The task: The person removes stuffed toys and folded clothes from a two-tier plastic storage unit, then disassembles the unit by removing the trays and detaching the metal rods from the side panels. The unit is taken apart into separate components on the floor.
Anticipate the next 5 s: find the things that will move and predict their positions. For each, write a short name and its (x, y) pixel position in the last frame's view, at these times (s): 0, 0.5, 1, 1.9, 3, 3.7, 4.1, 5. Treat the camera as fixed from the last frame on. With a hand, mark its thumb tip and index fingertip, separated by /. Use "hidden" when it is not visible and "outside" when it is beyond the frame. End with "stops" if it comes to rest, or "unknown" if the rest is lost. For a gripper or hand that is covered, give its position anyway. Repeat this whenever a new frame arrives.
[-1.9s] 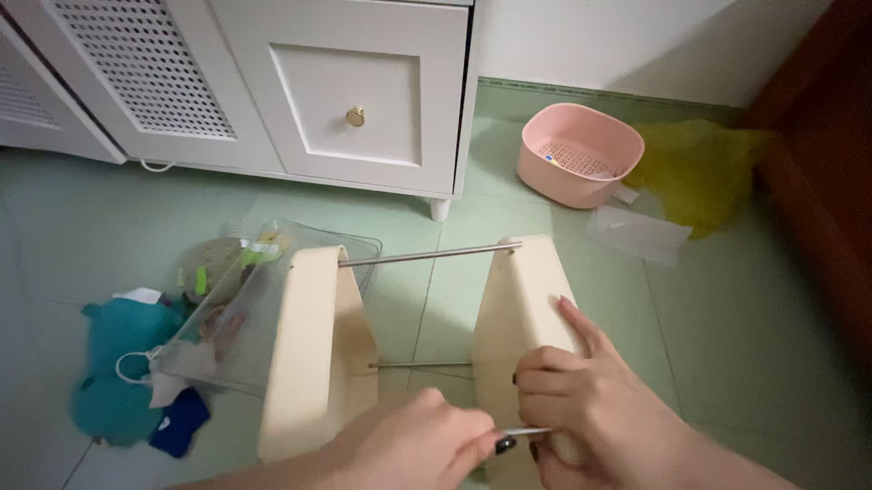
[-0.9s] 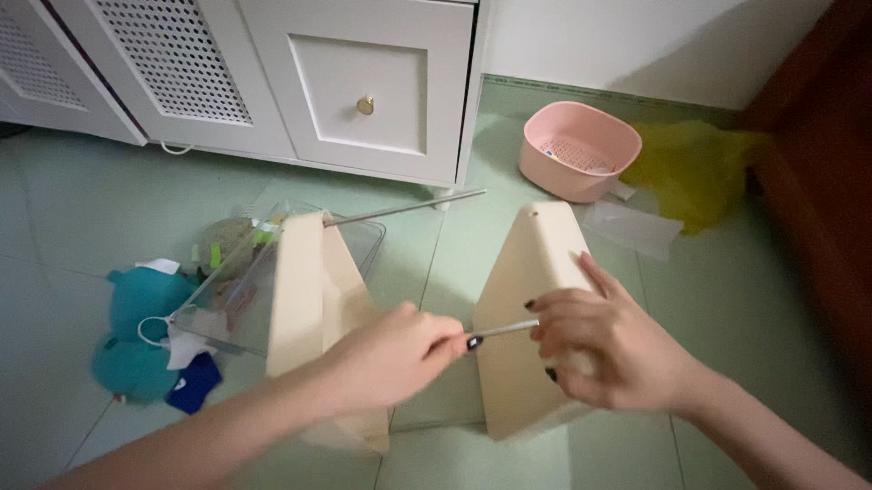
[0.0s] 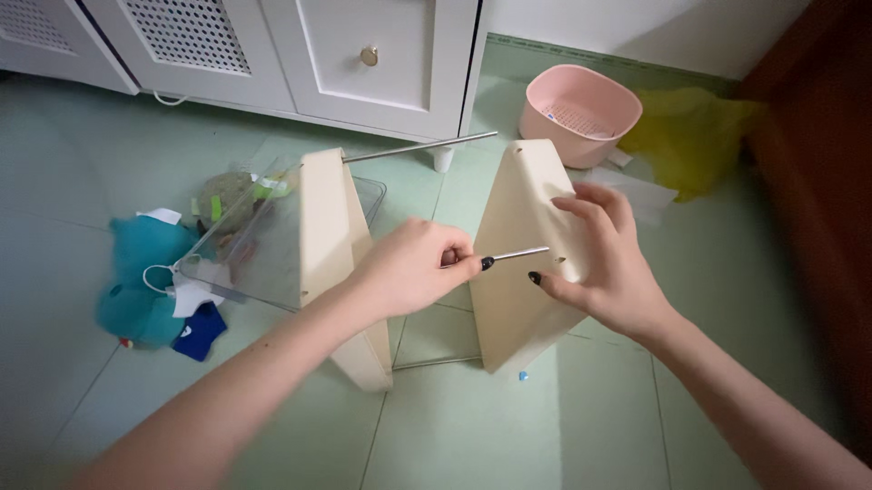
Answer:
cream plastic tray with three metal rods: (338, 252) (339, 256) (342, 252) (341, 318) (371, 303) (381, 287) (372, 287) (374, 259)
cream plastic tray with lettering: (527, 256) (533, 246) (534, 243) (539, 272) (541, 284) (535, 275) (524, 274) (512, 260)
left hand: (477, 266)/(463, 268) (484, 248)/(471, 254) (493, 239)/(455, 250) (396, 186)/(406, 137) (397, 190)/(414, 160) (403, 217)/(403, 203) (395, 209)/(397, 198) (497, 379)/(487, 383)
right hand: (545, 284)/(560, 203) (554, 245)/(597, 204) (560, 239)/(594, 194) (539, 215)/(545, 196) (541, 182)/(559, 178) (531, 173)/(546, 174) (511, 175)/(538, 172) (506, 389)/(502, 355)

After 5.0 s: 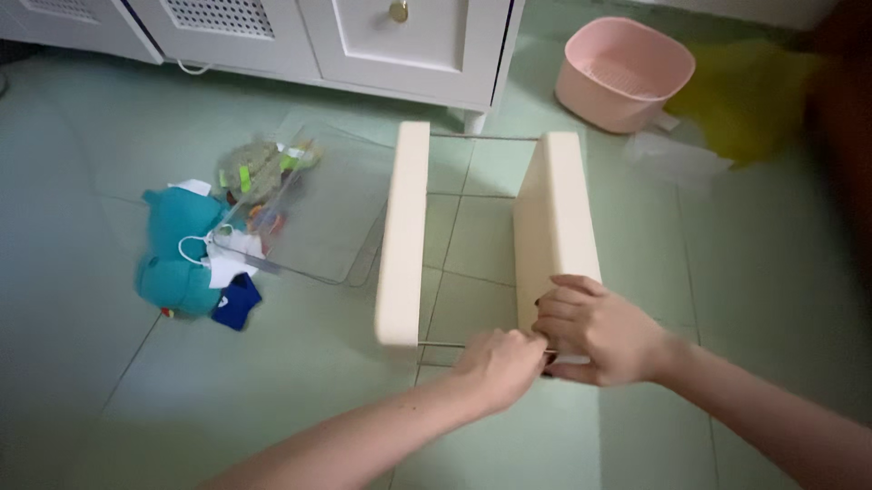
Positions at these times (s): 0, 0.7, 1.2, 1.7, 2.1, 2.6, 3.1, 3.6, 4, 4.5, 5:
cream plastic tray with three metal rods: (405, 234) (407, 232) (405, 223) (416, 227) (427, 221) (431, 224) (439, 225) (437, 211) (446, 216) stops
cream plastic tray with lettering: (556, 238) (558, 235) (558, 225) (563, 223) (569, 205) (566, 195) (566, 197) (560, 178) (555, 175) stops
left hand: (534, 361)/(522, 365) (536, 352)/(528, 358) (538, 340)/(523, 342) (552, 318)/(540, 322) (565, 305)/(570, 310) (575, 300)/(581, 304) (588, 290)/(589, 296) (583, 271)/(588, 274) (603, 256)/(600, 263) (603, 258)/(616, 261) (598, 256)/(617, 256)
right hand: (546, 374)/(542, 338) (554, 356)/(552, 334) (549, 343)/(557, 273) (577, 291)/(582, 265) (583, 245)/(589, 256) (593, 239)/(598, 248) (598, 231)/(603, 242) (596, 206)/(618, 224) (615, 183)/(622, 212) (620, 183)/(630, 205) (624, 177)/(633, 209)

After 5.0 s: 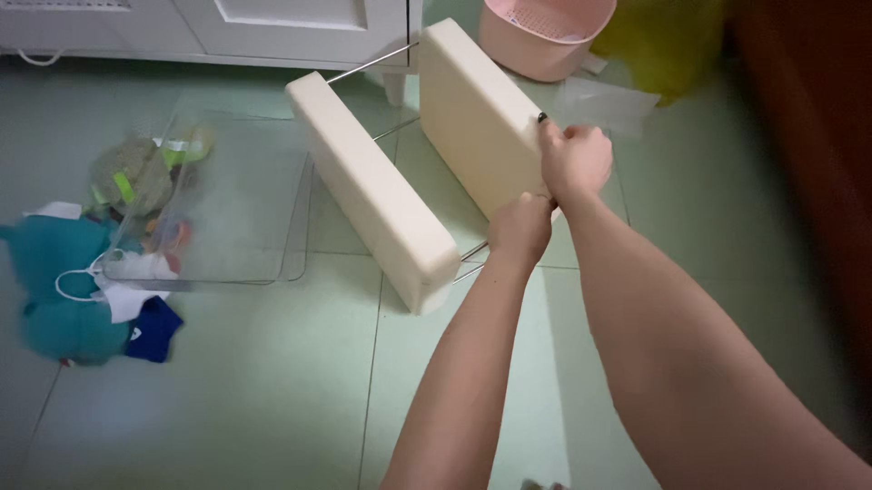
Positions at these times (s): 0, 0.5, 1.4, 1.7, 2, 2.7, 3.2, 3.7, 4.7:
cream plastic tray with three metal rods: (372, 193) (340, 190) (319, 192) (329, 183) (330, 189) (323, 194) (287, 171) (277, 144) (304, 157)
cream plastic tray with lettering: (481, 125) (479, 149) (472, 222) (483, 228) (482, 230) (495, 244) (504, 254) (495, 196) (479, 252)
left hand: (533, 213)/(551, 210) (465, 251)/(465, 238) (293, 312)/(298, 196) (293, 304)/(308, 193) (304, 306)/(314, 190) (314, 311)/(262, 266) (253, 260)/(206, 220) (240, 201)/(206, 184) (250, 131)/(234, 90)
right hand: (548, 126)/(560, 159) (510, 185)/(544, 157) (320, 303)/(329, 306) (326, 301)/(332, 303) (330, 301)/(341, 301) (336, 236)/(348, 236) (339, 92)/(348, 97) (304, 265)/(321, 259) (282, 203)/(302, 222)

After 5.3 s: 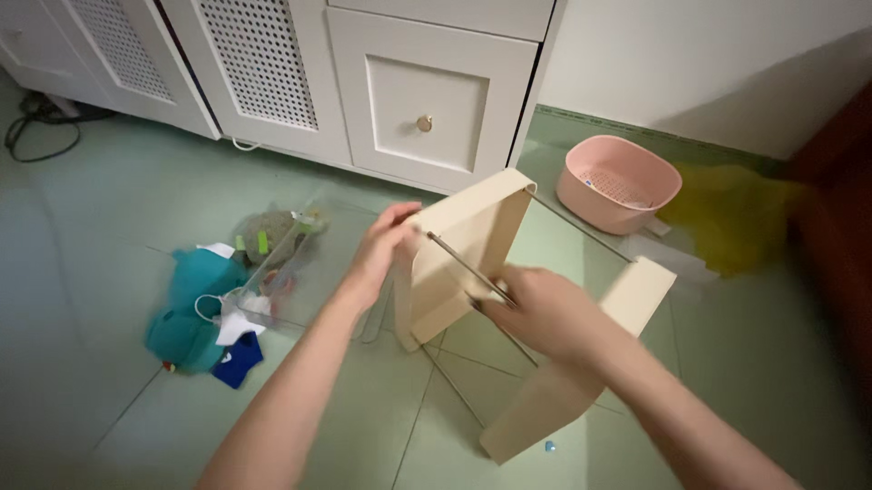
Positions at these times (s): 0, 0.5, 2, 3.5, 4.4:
cream plastic tray with three metal rods: (463, 259) (461, 257) (477, 256) (466, 287) (432, 297)
cream plastic tray with lettering: (579, 365) (578, 371) (567, 379) (608, 378) (626, 391)
left hand: (411, 228)/(420, 205) (411, 259)/(399, 212) (434, 264)/(415, 204) (509, 213)/(522, 197) (571, 250)/(565, 209)
right hand: (486, 305)/(503, 302) (527, 325)/(538, 338) (552, 344)/(539, 328) (550, 233)/(546, 247) (640, 267)/(621, 272)

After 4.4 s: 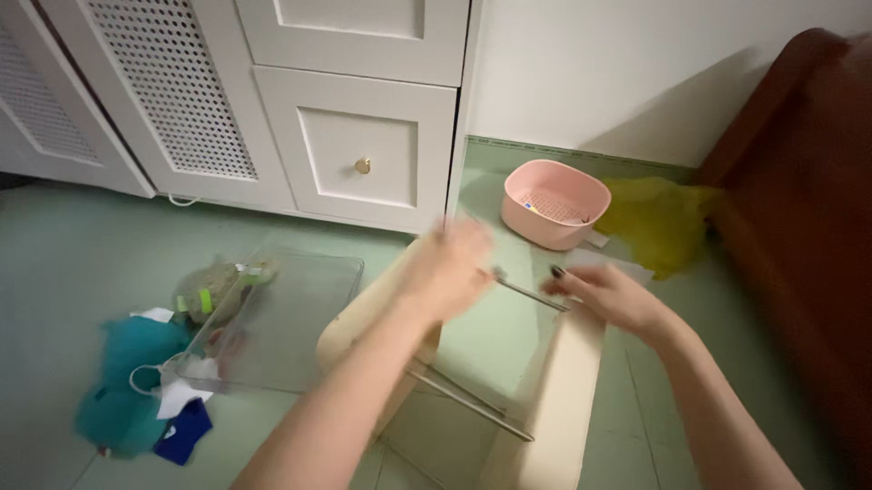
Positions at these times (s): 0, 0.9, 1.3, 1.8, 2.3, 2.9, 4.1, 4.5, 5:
cream plastic tray with three metal rods: (375, 333) (346, 295) (355, 296) (372, 310) (362, 323) (362, 308) (333, 308) (317, 322) (369, 334)
cream plastic tray with lettering: (556, 402) (544, 413) (532, 419) (522, 412) (452, 393) (452, 393) (539, 338) (556, 311) (556, 243)
left hand: (497, 274)/(488, 236) (508, 279)/(485, 281) (520, 286)/(490, 282) (323, 264)/(297, 244) (358, 258)/(342, 251) (369, 257)/(344, 261) (322, 241)/(295, 255) (270, 289)/(264, 293) (293, 346)/(290, 351)
right hand: (562, 281)/(549, 288) (575, 328)/(567, 338) (553, 324)/(548, 333) (554, 322)/(546, 327) (450, 271)/(458, 256) (518, 312)/(550, 275) (544, 416)/(534, 386) (568, 389)/(560, 362) (575, 329)/(568, 300)

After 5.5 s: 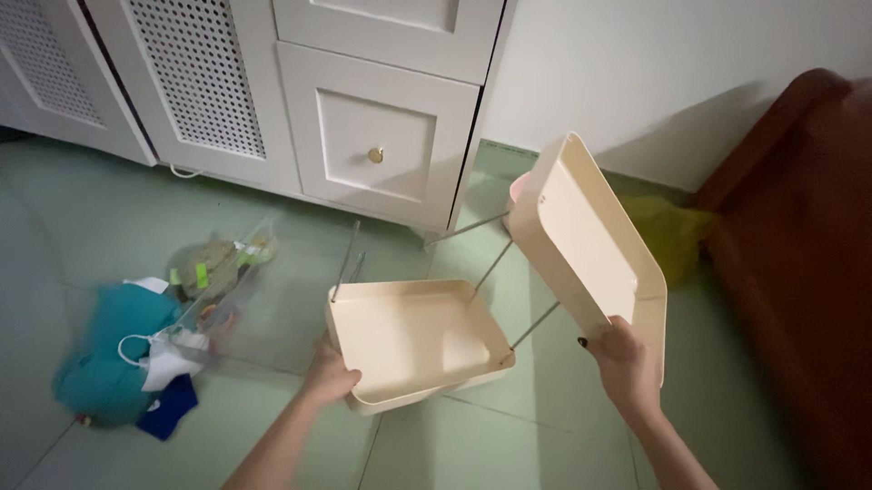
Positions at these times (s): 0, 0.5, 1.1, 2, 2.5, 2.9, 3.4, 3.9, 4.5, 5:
cream plastic tray with three metal rods: (418, 342) (442, 345) (448, 339) (441, 360) stops
cream plastic tray with lettering: (591, 259) (637, 262) (626, 270) (532, 245) (600, 331) (498, 334) (495, 351) (516, 362) (451, 333) (452, 334)
left hand: (357, 369)/(337, 338) (382, 387)/(366, 356) (380, 340)/(371, 339) (397, 279)/(409, 302) (390, 250)/(405, 272) (391, 276)/(406, 283) (389, 300)/(406, 306) (352, 280)/(369, 303) (332, 352)/(334, 359) (354, 387)/(342, 389)
right hand: (591, 341)/(599, 325) (618, 366)/(634, 352) (620, 386)/(625, 357) (555, 321)/(558, 281) (447, 274)/(449, 199) (411, 255)/(444, 248) (408, 267)/(440, 286) (382, 301)/(416, 307) (331, 424)/(371, 389) (376, 451)/(399, 411)

